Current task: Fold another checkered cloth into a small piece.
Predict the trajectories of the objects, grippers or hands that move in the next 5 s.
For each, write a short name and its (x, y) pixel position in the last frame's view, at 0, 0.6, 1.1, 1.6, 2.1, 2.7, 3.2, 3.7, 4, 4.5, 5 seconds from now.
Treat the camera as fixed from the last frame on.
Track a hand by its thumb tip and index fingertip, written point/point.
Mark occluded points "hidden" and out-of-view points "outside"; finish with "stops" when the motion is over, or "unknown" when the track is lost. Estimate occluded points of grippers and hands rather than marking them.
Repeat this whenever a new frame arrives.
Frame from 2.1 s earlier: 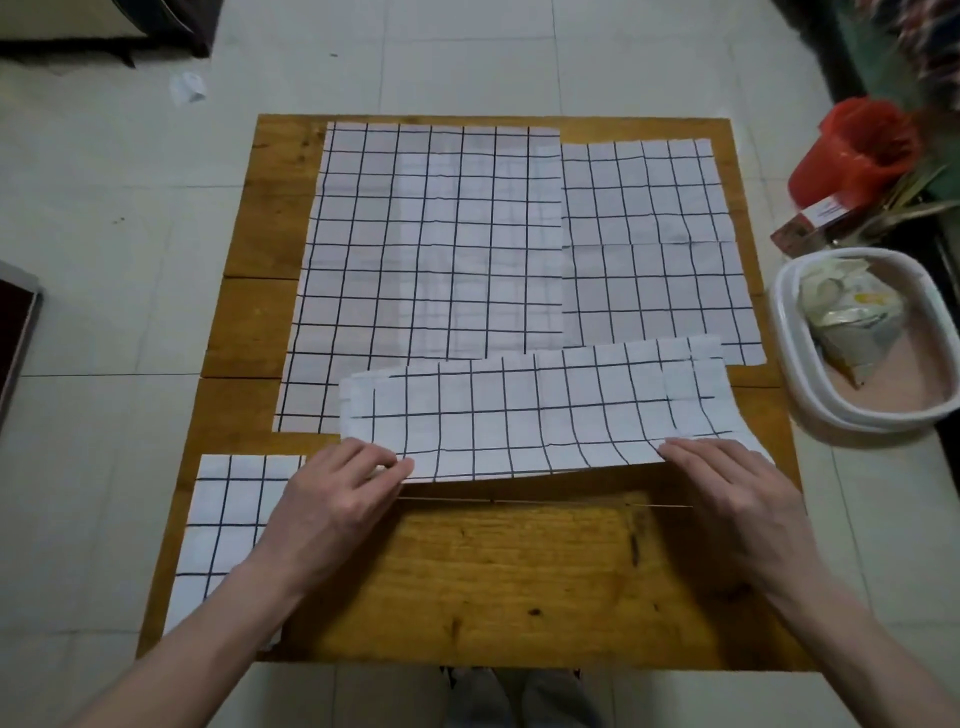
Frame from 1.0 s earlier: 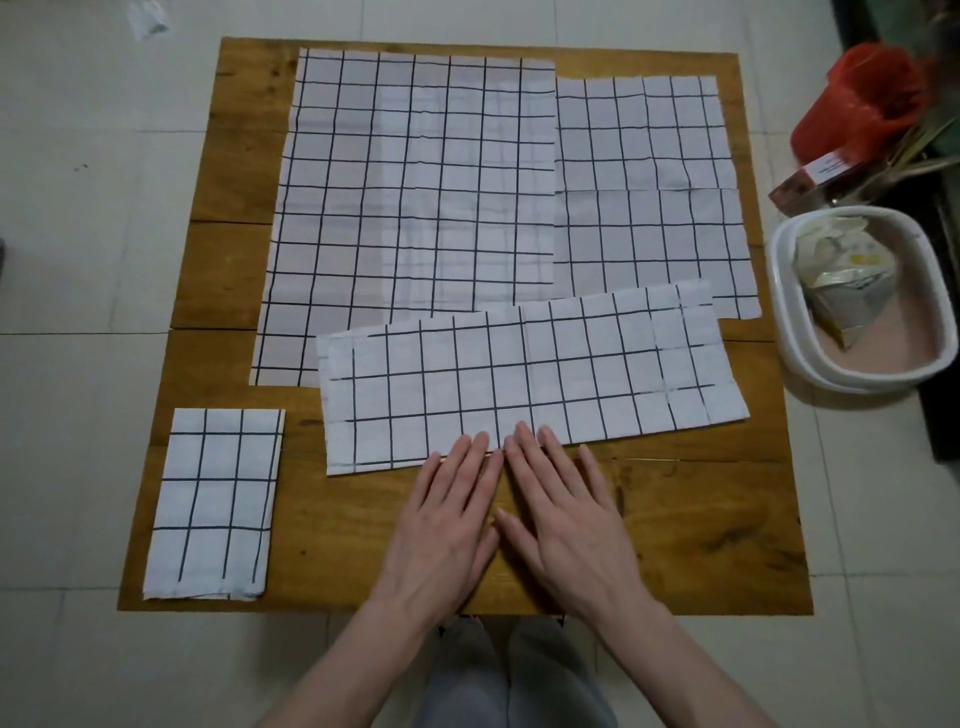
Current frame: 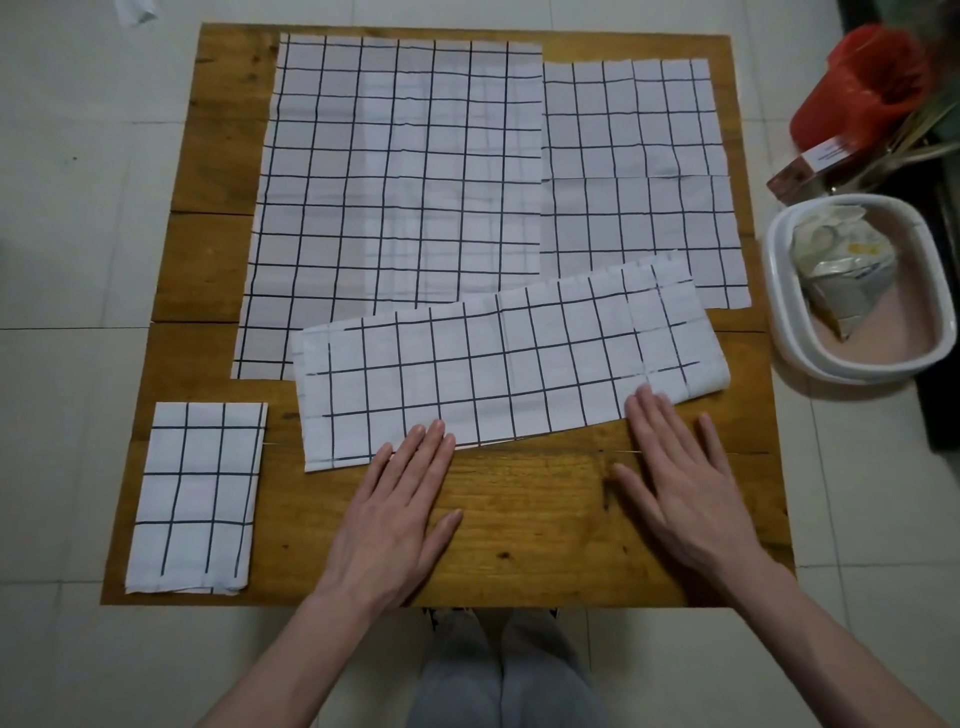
white checkered cloth: (513, 365) (501, 365) (504, 362) (505, 352) (529, 368) (509, 381) (460, 376) (440, 387) (445, 387) stops
left hand: (457, 504)/(440, 436) (441, 500)/(431, 437) (488, 486)/(460, 428) (520, 479)/(498, 419) (536, 499)/(515, 437) (521, 494)/(504, 438) (390, 465)/(374, 412) (356, 462)/(363, 409) (352, 492)/(361, 439) (456, 498)/(430, 431) (477, 527)/(472, 460)
right hand: (617, 464)/(636, 399) (668, 435)/(696, 381) (671, 386)/(717, 349) (670, 379)/(711, 352) (711, 377)/(708, 371) (611, 375)/(601, 382) (410, 409)/(408, 386) (360, 449)/(388, 396) (436, 444)/(437, 406) (485, 456)/(487, 389) (533, 412)/(523, 367)

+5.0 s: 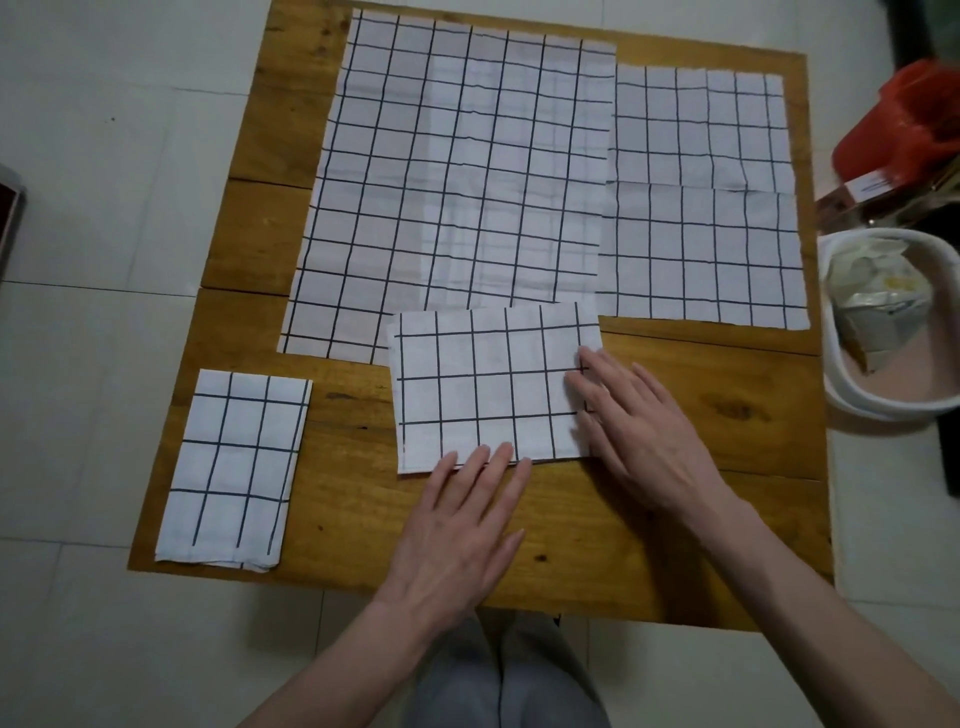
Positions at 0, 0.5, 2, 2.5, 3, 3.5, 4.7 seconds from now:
white checkered cloth: (498, 387) (545, 381) (535, 374) (533, 373) (549, 379) (544, 405) (548, 410)
left hand: (516, 527)/(515, 458) (486, 464)/(468, 407) (482, 535)/(477, 459) (491, 478)/(487, 462) (493, 481)/(508, 450) (470, 500)/(491, 443) (469, 469)/(471, 431)
right hand: (584, 415)/(574, 368) (587, 495)/(591, 441) (586, 537)/(593, 460) (607, 486)/(590, 457) (592, 488)/(589, 467) (591, 502)/(576, 483) (616, 475)/(608, 443)

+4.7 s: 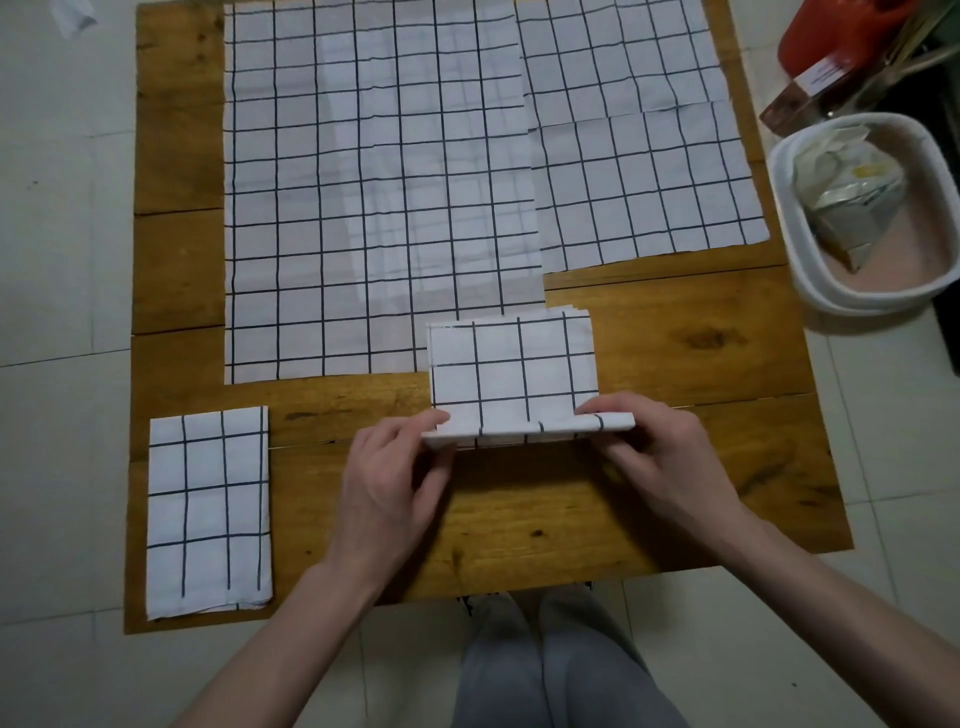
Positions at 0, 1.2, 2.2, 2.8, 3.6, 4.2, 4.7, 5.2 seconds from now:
white checkered cloth: (513, 383) (515, 362) (524, 353) (513, 347) (506, 345) (512, 360) (505, 366) (507, 371)
left hand: (444, 461)/(439, 422) (433, 378)/(432, 380) (449, 393)/(442, 386) (495, 468)/(480, 408) (494, 473)/(474, 406) (503, 461)/(482, 399) (494, 443)/(474, 398) (500, 426)/(478, 393)
right hand: (596, 434)/(581, 403) (591, 333)/(592, 332) (491, 458)/(500, 382) (515, 440)/(509, 378) (562, 447)/(575, 376) (498, 392)/(497, 322) (538, 360)/(542, 311) (540, 360)/(556, 319)

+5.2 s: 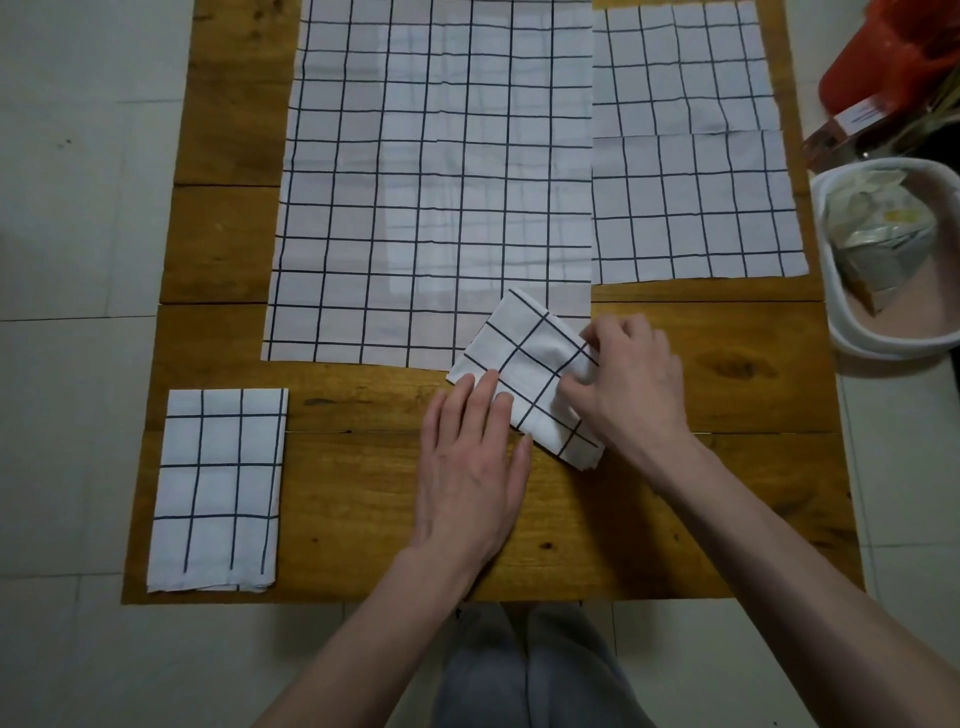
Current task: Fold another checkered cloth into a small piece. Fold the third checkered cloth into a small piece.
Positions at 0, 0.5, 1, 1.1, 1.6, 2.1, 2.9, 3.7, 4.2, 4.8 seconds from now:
white checkered cloth: (533, 378) (514, 409) (449, 414) (431, 421) (391, 469) (386, 472) (374, 481) (367, 454) stops
left hand: (522, 433)/(501, 397) (481, 428)/(448, 383) (366, 419)/(384, 414) (351, 421)/(363, 419) (310, 463)/(317, 458) (315, 478)/(311, 447) (318, 494)/(302, 453) unknown
right hand: (568, 371)/(587, 331) (529, 411)/(538, 400) (464, 420)/(468, 391) (455, 426)/(459, 401) (426, 471)/(423, 467) (416, 482)/(434, 442) (420, 488)/(447, 451) unknown

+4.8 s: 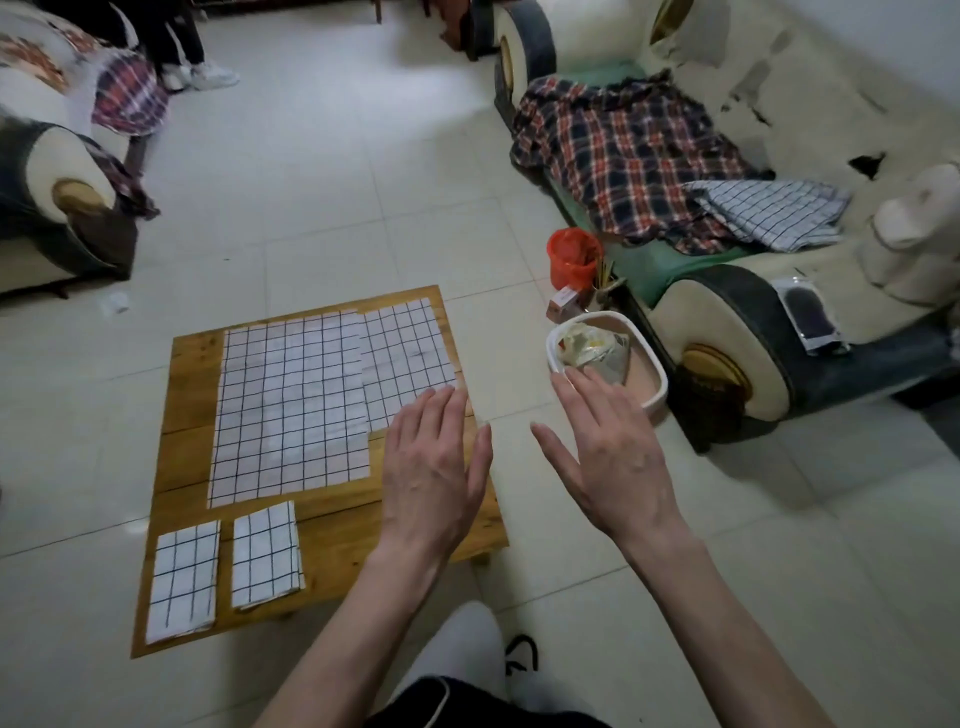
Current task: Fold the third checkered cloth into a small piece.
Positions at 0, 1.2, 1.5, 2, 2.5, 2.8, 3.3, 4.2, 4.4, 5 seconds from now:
left hand: (481, 427)/(455, 395) (469, 176)/(446, 170) (435, 142)/(411, 140) (385, 79)/(360, 83) (311, 68)/(288, 81) (265, 79)/(244, 98) (222, 106)/(204, 126) (179, 138)/(184, 166) (190, 158)/(198, 187) (228, 241)/(238, 266)
right hand: (542, 424)/(562, 376) (522, 162)/(530, 143) (479, 128)/(482, 112) (418, 56)/(412, 46) (336, 39)/(322, 30) (283, 40)/(265, 38) (202, 64)/(173, 67) (120, 116)/(89, 140) (134, 147)/(107, 174) (171, 235)/(146, 266)

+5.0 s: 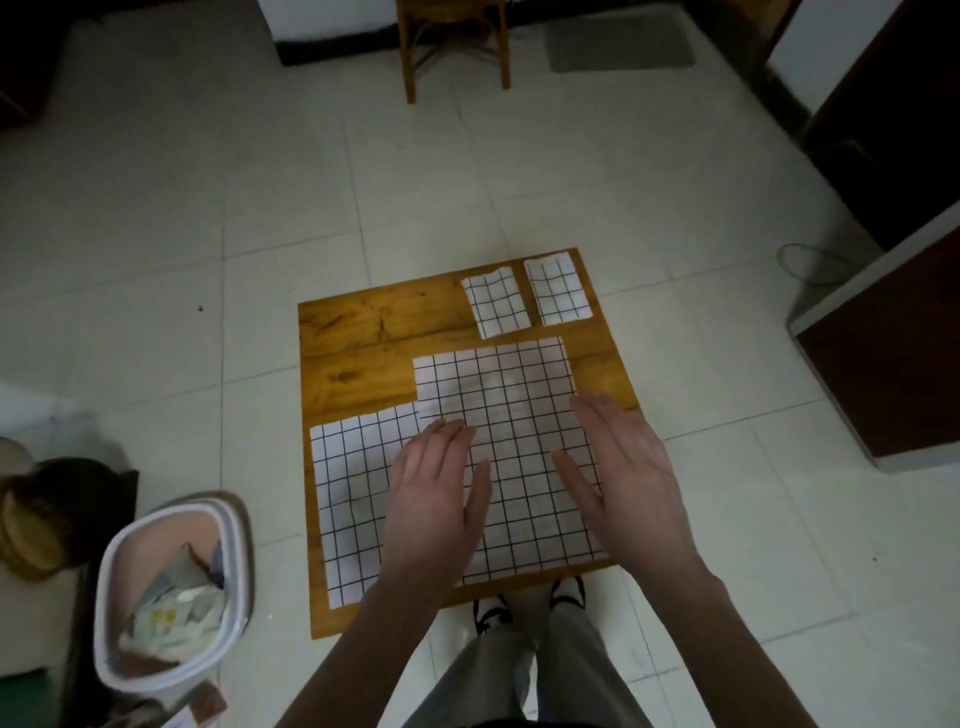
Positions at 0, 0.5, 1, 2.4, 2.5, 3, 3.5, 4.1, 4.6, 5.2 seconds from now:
white checkered cloth: (510, 455) (510, 455) (510, 455) (507, 453) (506, 451) (497, 434) (485, 379) (503, 437) stops
left hand: (480, 459)/(468, 428) (483, 461)/(471, 440) (482, 465)/(474, 447) (474, 458)/(475, 455) (469, 457)/(470, 457) (453, 439)/(452, 437) (427, 395)/(430, 381) (459, 505)/(465, 495) (459, 500)/(459, 487) (510, 534)/(492, 492)
right hand: (560, 450)/(579, 398) (543, 446)/(550, 410) (527, 453)/(526, 424) (539, 445)/(531, 437) (540, 442)/(532, 435) (530, 412)/(530, 410) (552, 371)/(549, 363) (566, 468)/(556, 460) (559, 468)/(555, 457) (500, 529)/(502, 490)

